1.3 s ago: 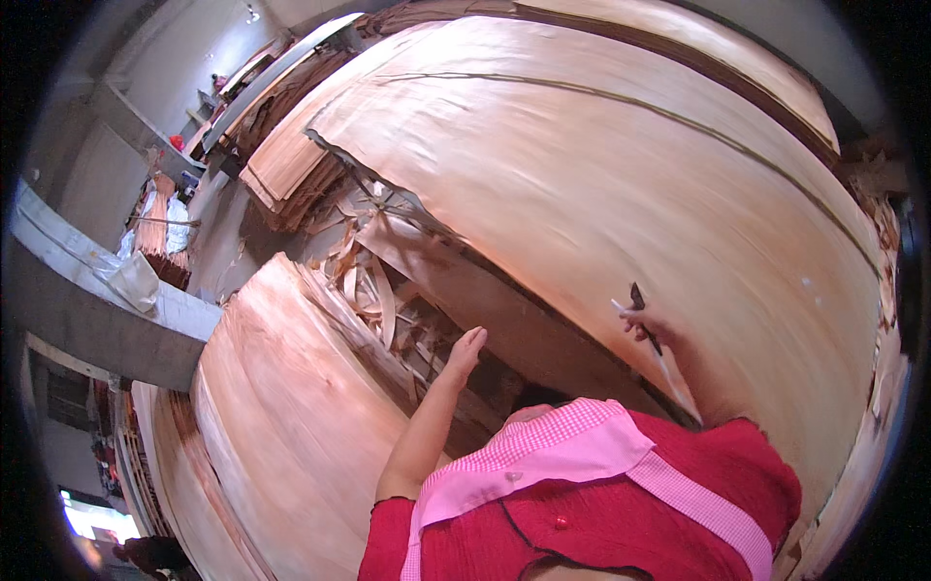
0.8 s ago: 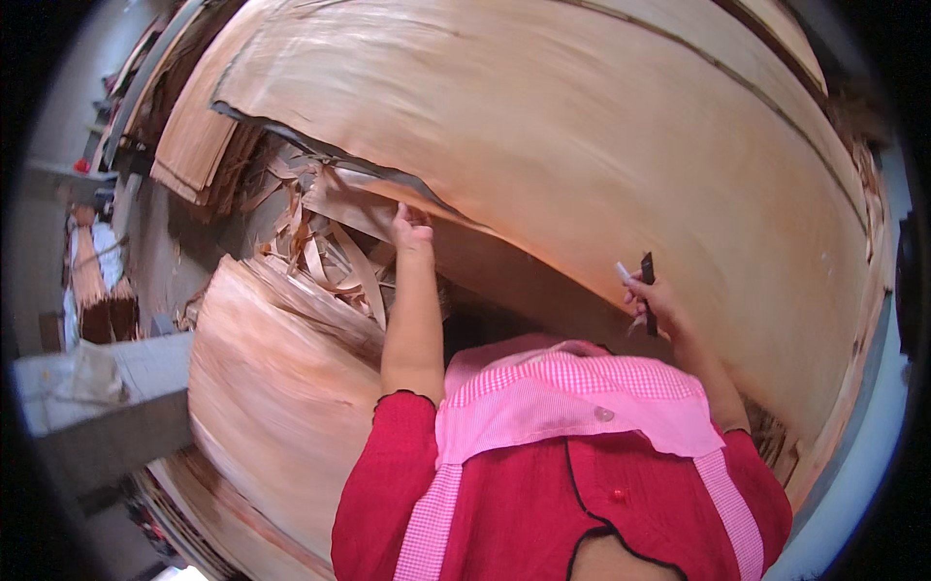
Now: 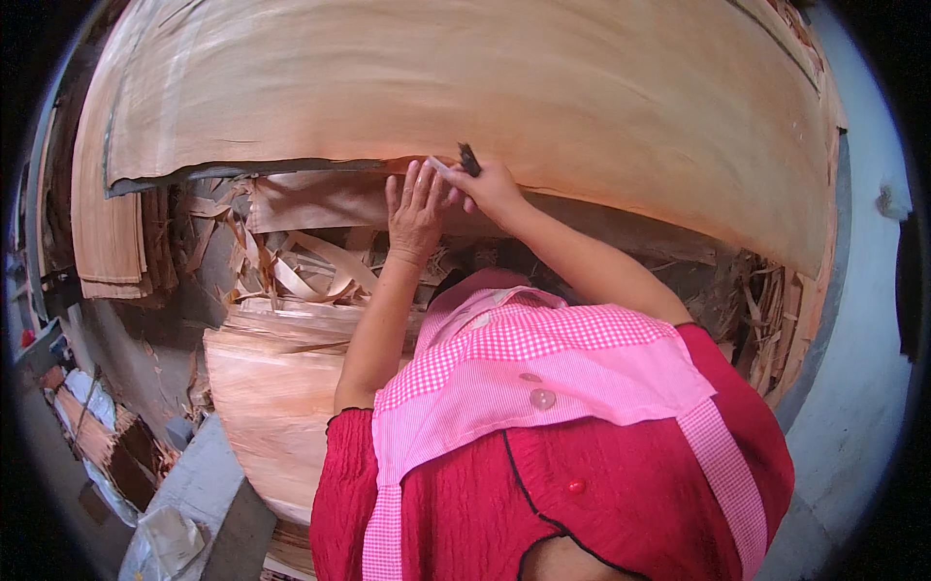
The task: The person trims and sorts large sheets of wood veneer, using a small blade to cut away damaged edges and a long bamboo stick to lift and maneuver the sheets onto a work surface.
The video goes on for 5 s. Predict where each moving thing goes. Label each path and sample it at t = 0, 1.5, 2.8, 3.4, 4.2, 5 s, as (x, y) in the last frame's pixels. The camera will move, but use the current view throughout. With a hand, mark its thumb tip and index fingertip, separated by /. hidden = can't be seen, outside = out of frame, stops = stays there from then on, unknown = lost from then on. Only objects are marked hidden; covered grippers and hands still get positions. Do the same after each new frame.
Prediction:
small black utility knife: (470, 163) (650, 220) (669, 232) (537, 36) hidden (301, 281)
long white tape strip: (444, 171) (655, 215) (672, 227) (524, 81) hidden (534, 65)
large wood veneer sheet: (487, 65) outside outside (336, 2) stops
long tapered veneer strip: (335, 257) (335, 257) (335, 257) (335, 257) (337, 244) (264, 300)
left hand: (445, 200)/(437, 170) (292, 119)/(253, 113) (336, 111)/(308, 93) (417, 361)/(413, 355) (387, 275)/(384, 276) (328, 337)/(317, 332)
right hand: (449, 174)/(449, 179) (658, 204)/(654, 207) (683, 213)/(676, 215) (522, 33)/(524, 27) unknown

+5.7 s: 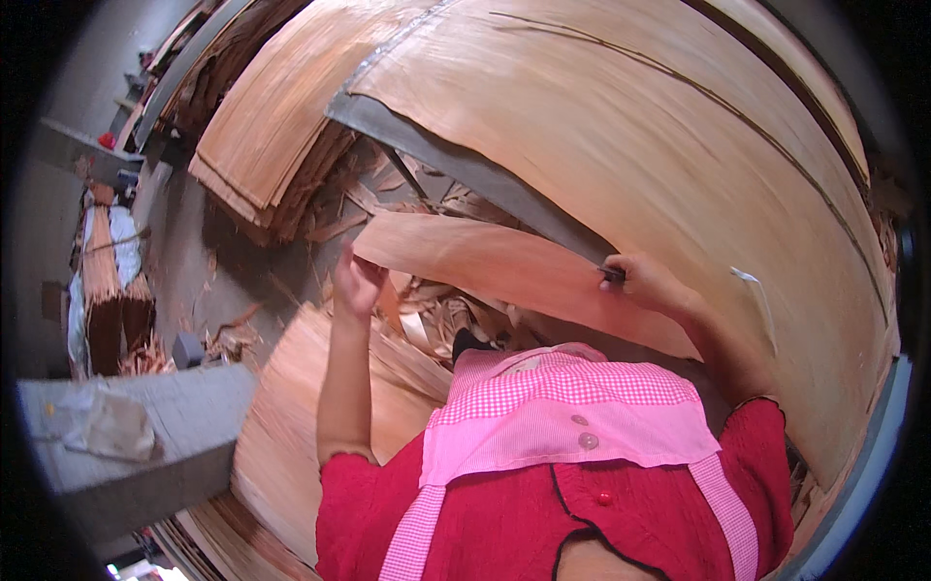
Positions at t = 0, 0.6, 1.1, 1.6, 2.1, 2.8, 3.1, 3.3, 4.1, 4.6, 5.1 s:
small black utility knife: (612, 275) (543, 167) (509, 224) (542, 218) (590, 223) (618, 256) (652, 284) (630, 223) (570, 251) (506, 154) (367, 89)
long tapered veneer strip: (502, 264) (454, 152) (484, 175) (484, 168) (454, 140) (563, 120) (481, 140) (489, 158) (511, 190) (453, 145) (431, 147)
left hand: (348, 241)/(367, 224) (371, 114)/(337, 104) (390, 118)/(367, 105) (396, 117)/(368, 105) (429, 142)/(412, 107) (504, 58)/(536, 62) (403, 73)/(411, 68) (406, 110)/(374, 105) (413, 121)/(396, 106) (397, 112)/(389, 104) (382, 104)/(365, 93)
right hand: (602, 282)/(603, 277) (537, 172)/(547, 171) (527, 220)/(529, 203) (556, 220)/(555, 199) (578, 227)/(586, 229) (600, 277)/(593, 267) (630, 299)/(628, 289) (621, 233)/(619, 231) (583, 257)/(594, 239) (499, 161)/(502, 152) (372, 92)/(372, 88)

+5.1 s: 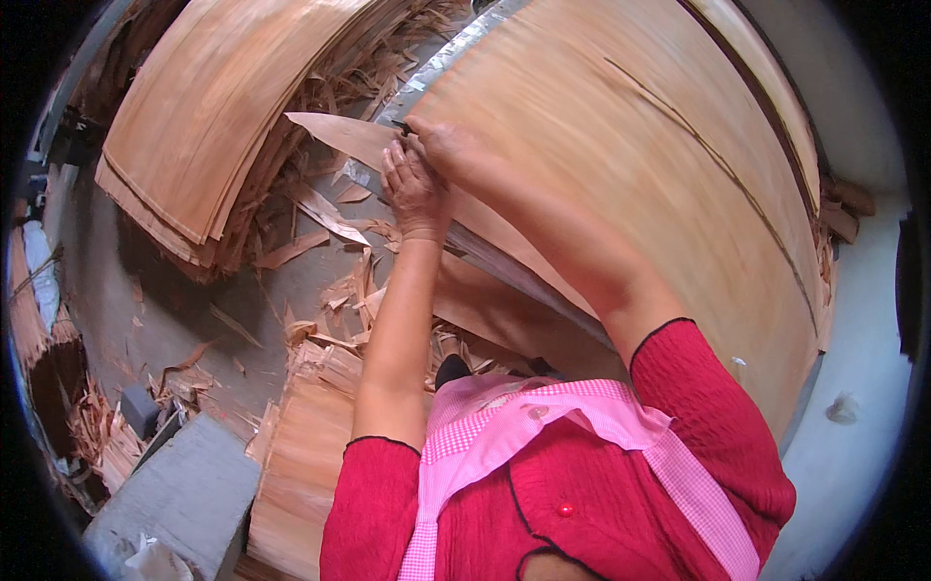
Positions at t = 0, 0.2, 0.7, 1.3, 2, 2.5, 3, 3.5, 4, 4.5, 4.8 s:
small black utility knife: (404, 129) (396, 136) (471, 171) (575, 253) (627, 308) (660, 349) (681, 393) (685, 391) (675, 376) (688, 392) (735, 341)
long tapered veneer strip: (487, 225) (481, 227) (493, 226) (537, 248) (597, 296) (614, 315) (627, 331) (638, 337) (648, 342) (659, 348) (628, 329)
left hand: (433, 164)/(405, 140) (435, 163)/(408, 139) (432, 166)/(401, 145) (488, 212)/(467, 157) (581, 273)/(578, 228) unknown
right hand: (418, 140)/(410, 127) (406, 139)/(406, 133) (484, 185)/(480, 172) (574, 262)/(571, 251) (629, 321)/(629, 309) (662, 359)/(662, 344) (683, 406)/(688, 390) (685, 392)/(688, 387) (677, 389)/(680, 384) (691, 395)/(694, 389) (734, 349)/(734, 346)

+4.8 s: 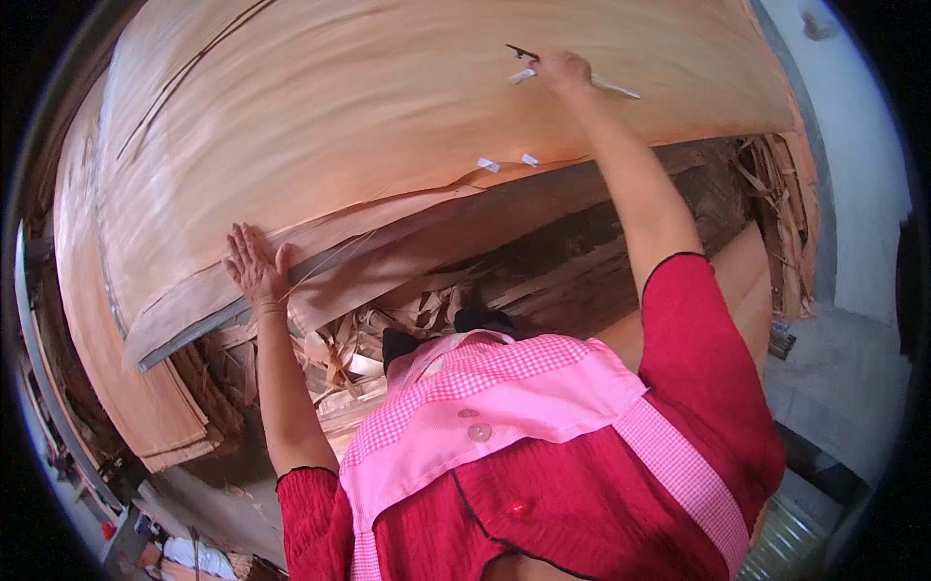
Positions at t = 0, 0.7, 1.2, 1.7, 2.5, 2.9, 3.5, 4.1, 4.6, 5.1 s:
small black utility knife: (525, 54) (504, 214) (478, 176) (514, 187) (333, 234) (314, 227) (311, 297) (150, 319) (170, 350) (205, 289)
long white tape strip: (594, 80) (489, 232) (465, 197) (509, 204) (305, 246) (294, 256) (299, 317) (143, 345) (159, 365) (188, 290)
long tapered veneer strip: (327, 232) (303, 245) (321, 236) (291, 256) (225, 285) (225, 285) (212, 287) (198, 299) (185, 308) (197, 292)
thin veneer sliver: hidden hidden hidden (265, 231) (265, 231) (216, 274) hidden hidden hidden hidden
left hand: (284, 243)/(243, 225) (386, 205)/(391, 175) (439, 211)/(456, 181) (447, 223)/(462, 194) (288, 260)/(270, 220) (294, 268)/(290, 231) (145, 364)/(131, 349) (157, 350)/(146, 332) (152, 358)/(150, 342) (174, 307)/(162, 282)
right hand: (534, 62)/(536, 59) (495, 227)/(493, 228) (459, 190)/(458, 200) (513, 204)/(513, 202) (306, 247)/(312, 244) (295, 242)/(297, 248) (299, 315)/(303, 313) (145, 335)/(149, 337) (163, 360)/(165, 362) (195, 288)/(199, 296)

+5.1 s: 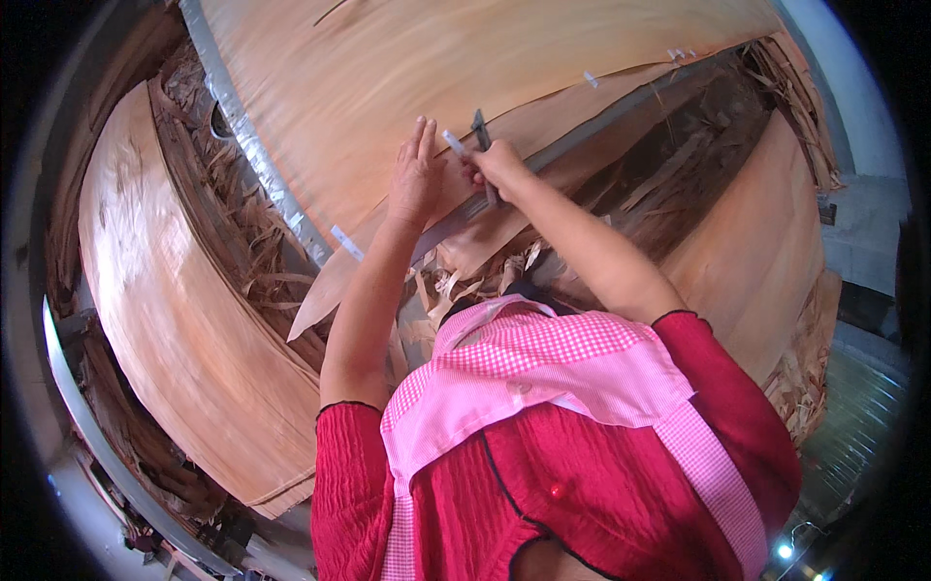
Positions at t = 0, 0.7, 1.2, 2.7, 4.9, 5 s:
small black utility knife: (484, 150) (481, 156) (487, 163) (374, 278) (668, 138) (666, 129)
long white tape strip: (461, 151) (454, 152) (461, 152) hidden (659, 147) (657, 137)
long tapered veneer strip: (516, 128) (525, 124) (524, 127) (491, 134) stops
left hand: (447, 169)/(436, 134) (431, 167)/(426, 133) (447, 169)/(440, 136) (341, 259)/(305, 253) (618, 83)/(609, 53) (617, 84)/(609, 55)
right hand: (465, 153)/(467, 164) (457, 158)/(454, 160) (464, 157)/(462, 161) (397, 293)/(400, 280) (665, 149)/(659, 154) (662, 137)/(656, 141)

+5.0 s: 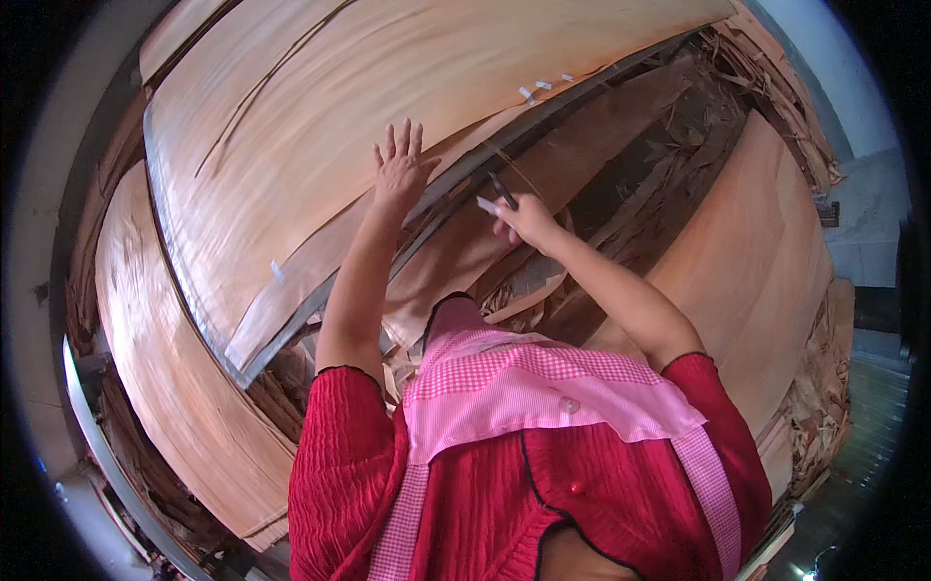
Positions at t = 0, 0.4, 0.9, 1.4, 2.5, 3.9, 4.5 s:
small black utility knife: (505, 196) (492, 133) (639, 142) (749, 228) (749, 35) outside outside
long white tape strip: (492, 209) (569, 172) (632, 144) (744, 224) (746, 36) hidden hidden
large wood veneer sheet: (352, 73) (352, 73) (352, 73) (352, 73) (352, 73) (352, 73) outside
left hand: (434, 162)/(420, 134) (478, 158)/(474, 131) (546, 77)/(541, 57) (585, 33)/(572, 20) (715, 13)/(709, 4) (723, 28)/(726, 29) (756, 35)/(756, 38)
right hand: (496, 207)/(493, 214) (479, 145)/(481, 154) (631, 146)/(632, 156) (740, 220)/(739, 222) (750, 37)/(748, 39) outside outside

